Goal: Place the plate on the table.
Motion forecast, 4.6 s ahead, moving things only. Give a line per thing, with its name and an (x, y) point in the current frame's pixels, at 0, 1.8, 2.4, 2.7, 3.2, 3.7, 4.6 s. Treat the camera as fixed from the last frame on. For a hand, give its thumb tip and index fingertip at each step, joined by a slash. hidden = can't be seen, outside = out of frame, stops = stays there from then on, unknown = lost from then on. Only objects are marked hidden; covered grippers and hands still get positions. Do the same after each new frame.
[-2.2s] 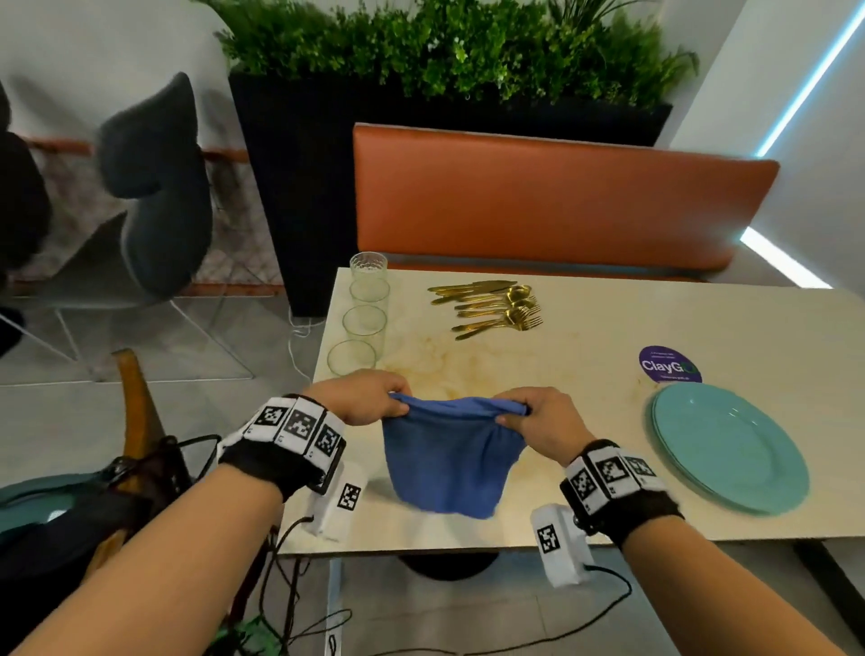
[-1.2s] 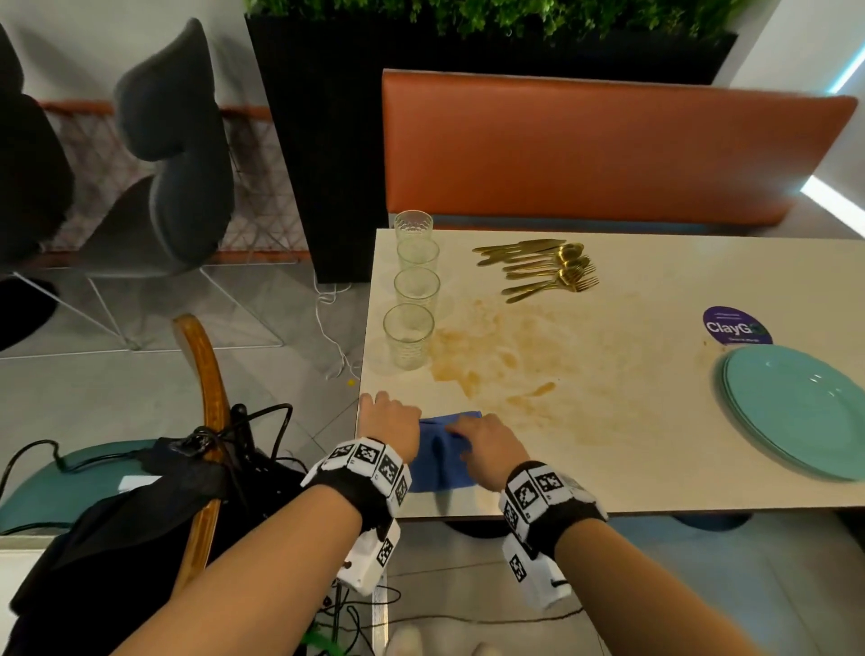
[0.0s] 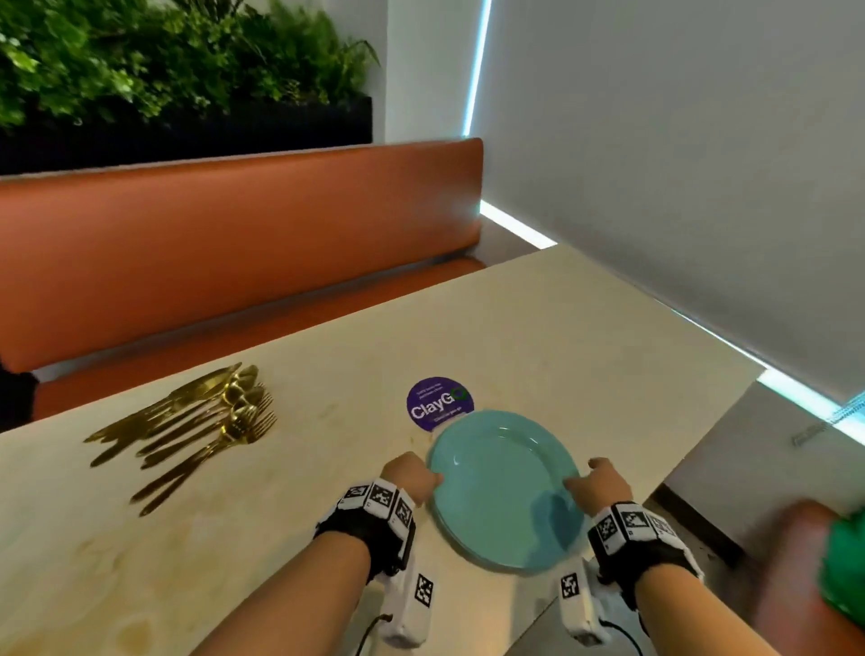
teal plate: (506, 487) (617, 406) (625, 401) stops
teal plate: hidden (415, 377) (439, 391) (468, 433) (468, 489) (510, 486) (504, 492)
teal plate: hidden hidden hidden hidden (412, 507) (305, 444) (339, 458)
left hand: (442, 478)/(428, 488) (392, 331)/(381, 353) (428, 338)/(417, 356) (434, 367)/(452, 390) (354, 449)/(373, 465) (216, 430)/(236, 448) (250, 433)/(268, 445)
right hand: (568, 481)/(590, 465) (648, 436)/(649, 443) (660, 415)/(691, 434) (557, 397)/(552, 410) (540, 501)/(545, 495) (542, 546)/(546, 543) (510, 569)/(524, 568)

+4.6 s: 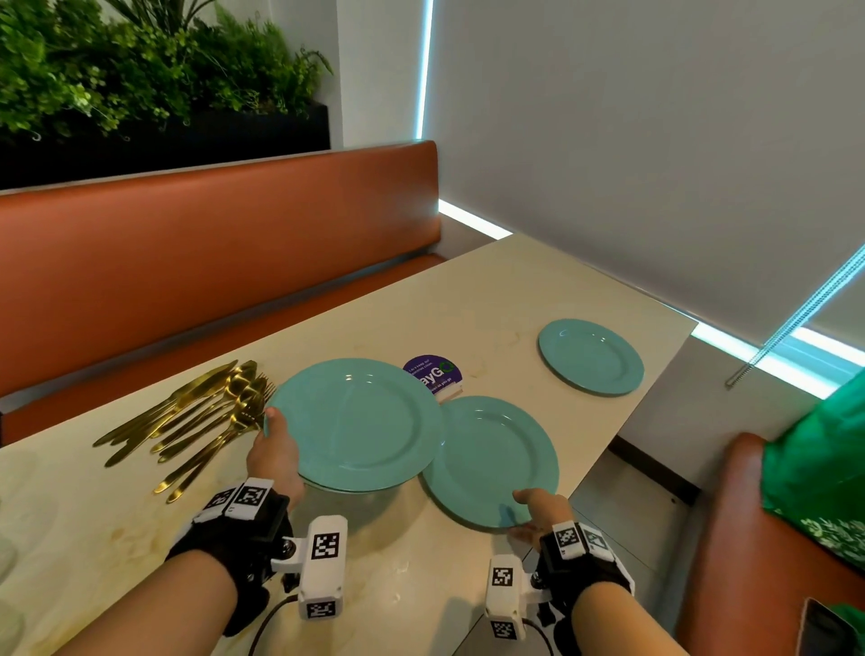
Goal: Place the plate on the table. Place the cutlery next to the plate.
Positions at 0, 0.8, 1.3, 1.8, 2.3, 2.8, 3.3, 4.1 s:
teal plate: (492, 460) (460, 497) stops
teal plate: (354, 423) (405, 370) (447, 295) (483, 295) (477, 286) stops
teal plate: hidden hidden (365, 323) (358, 323) (366, 324) (379, 339) (370, 342) (370, 342)
left hand: (271, 407)/(284, 423) (343, 340)/(355, 352) (318, 286)/(319, 316) (312, 296)/(314, 316) (316, 299)/(328, 312) (319, 312)/(343, 331) (279, 328)/(295, 348) (274, 350)/(279, 369)
right hand: (512, 501)/(523, 501) (462, 360)/(460, 362) (482, 291)/(477, 293) (497, 294)/(497, 310) (490, 285)/(493, 298) (423, 320)/(416, 332) (409, 330)/(405, 339) (397, 337)/(406, 352)

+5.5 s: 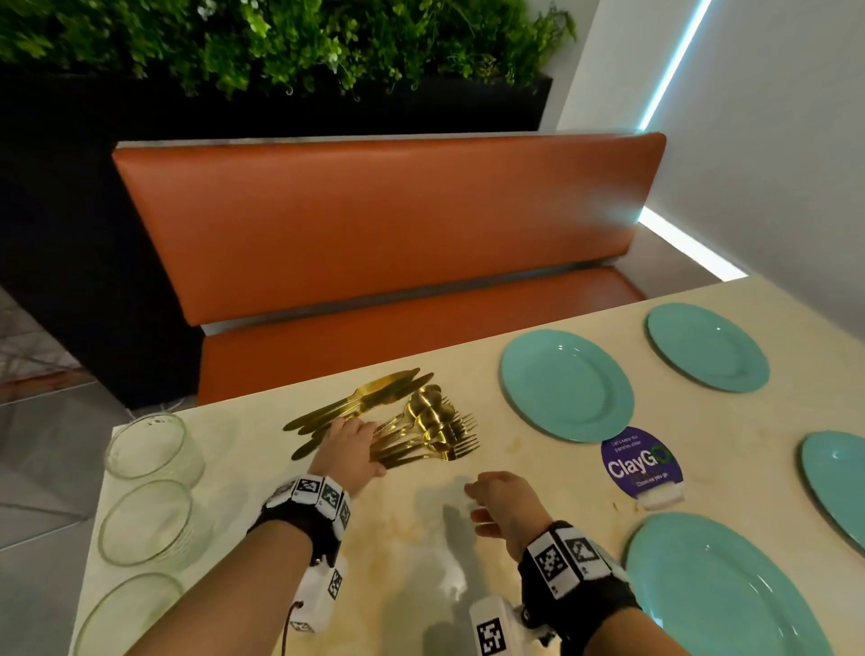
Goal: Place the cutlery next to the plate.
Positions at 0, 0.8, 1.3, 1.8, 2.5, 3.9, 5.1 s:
bunch of gold cutlery: (412, 433) (427, 441) (450, 443) (476, 443) (503, 443) (503, 455) (526, 487)
bunch of gold knives: (357, 404) (357, 404) (357, 404) (357, 404) (360, 404) (444, 432) hidden
left hand: (390, 458)/(378, 414) (386, 459)/(385, 451) (432, 482)/(423, 473) (465, 495)/(464, 495) (377, 421)/(354, 402) (451, 447)/(447, 458) (541, 521)/(566, 529)
right hand: (467, 489)/(470, 484) (413, 480)/(414, 487) (423, 447)/(411, 472) (451, 457)/(433, 467) (493, 435)/(488, 451) (497, 446)/(477, 457) (539, 489)/(516, 499)

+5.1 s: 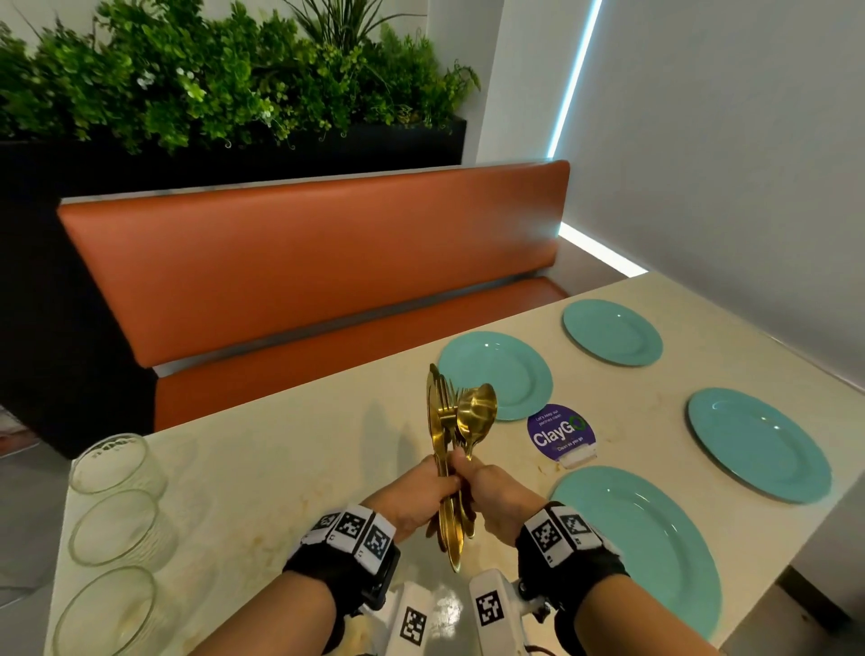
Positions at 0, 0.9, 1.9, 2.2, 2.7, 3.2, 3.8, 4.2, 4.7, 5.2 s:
bunch of gold cutlery: (453, 453) (488, 486) (580, 449) (572, 450) (576, 450) (577, 450) (576, 451) (590, 450) (606, 444) (622, 403)
gold spoon: hidden (515, 472) (664, 436) (690, 489) (662, 491) (654, 486) (655, 484) (659, 487) (664, 491) (669, 495)
gold spoon: hidden hidden hidden hidden hidden hidden hidden hidden (648, 446) (730, 409)
left hand: (462, 473)/(480, 475) (501, 501)/(501, 495) (587, 468)/(586, 470) (577, 462)/(582, 472) (584, 463)/(585, 467) (584, 461)/(584, 463) (581, 462)/(582, 462) (605, 469)/(609, 464) (626, 465)/(619, 463) (633, 417)/(628, 416)
right hand: (459, 448)/(446, 464) (501, 485)/(494, 505) (660, 436)/(657, 442) (696, 489)/(691, 498) (677, 499)/(670, 499) (676, 491)/(664, 494) (672, 481)/(664, 476) (604, 459)/(613, 477) (634, 460)/(639, 471) (736, 416)/(732, 419)

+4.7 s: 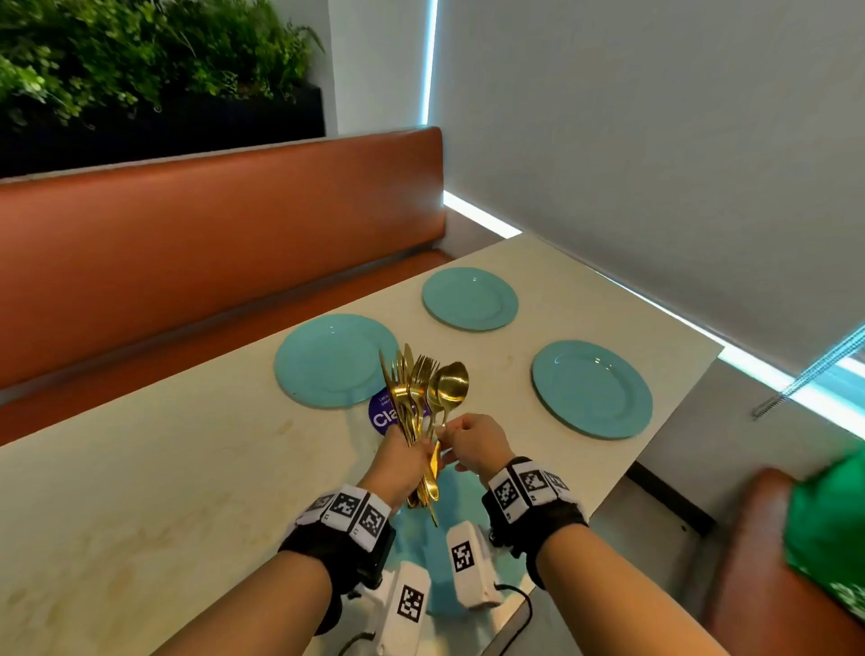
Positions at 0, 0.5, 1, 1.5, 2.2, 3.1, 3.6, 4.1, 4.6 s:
bunch of gold cutlery: (416, 417) (451, 371) (484, 341) (484, 341) (484, 342) (491, 355) (378, 491) (268, 536) (313, 434)
gold spoon: (446, 413) (552, 368) (615, 347) (602, 355) (602, 355) (615, 353) stops
gold spoon: hidden hidden hidden hidden hidden hidden (416, 476) (387, 531) (353, 423)
left hand: (433, 434)/(433, 433) (459, 383)/(458, 383) (490, 350)/(491, 349) (490, 351)/(491, 350) (490, 352)/(491, 350) (500, 375)/(504, 374) (387, 522)/(392, 508) (277, 564)/(285, 551) (321, 449)/(322, 453)
right hand: (441, 428)/(441, 440) (562, 366)/(562, 369) (629, 354)/(635, 358) (622, 350)/(618, 355) (623, 359)/(621, 361) (499, 368)/(507, 372) (408, 492)/(407, 509) (385, 530)/(384, 541) (347, 424)/(347, 434)

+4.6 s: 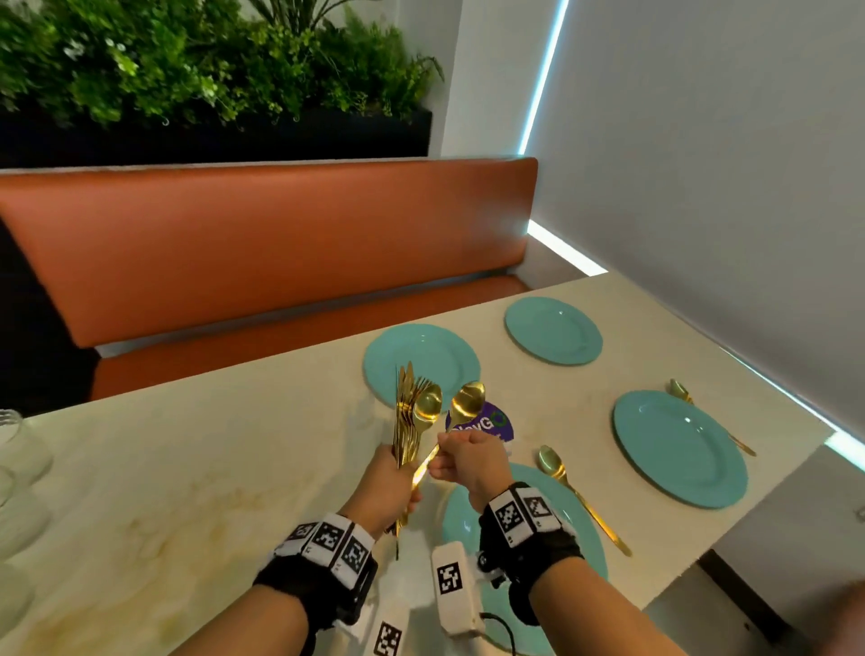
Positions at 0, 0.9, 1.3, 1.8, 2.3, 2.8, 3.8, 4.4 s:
bunch of gold cutlery: (408, 436) (395, 347) (390, 349) (397, 345) (427, 350) (489, 388) (499, 319) (490, 316)
gold spoon: (446, 433) (495, 354) (472, 347) (467, 343) (460, 333) stops
gold spoon: hidden hidden hidden hidden (451, 332) (508, 397) (599, 315) (575, 303)
left hand: (414, 451)/(414, 455) (396, 358)/(399, 355) (391, 358)/(393, 357) (398, 352)/(403, 352) (436, 365)/(440, 358) (497, 399)/(503, 399) (502, 324)/(508, 325) (493, 322)/(498, 322)
right hand: (440, 433)/(440, 442) (491, 348)/(500, 354) (470, 347)/(480, 352) (469, 341)/(474, 342) (444, 348)/(435, 350) (508, 400)/(495, 403) (606, 341)/(599, 328) (588, 332)/(589, 320)

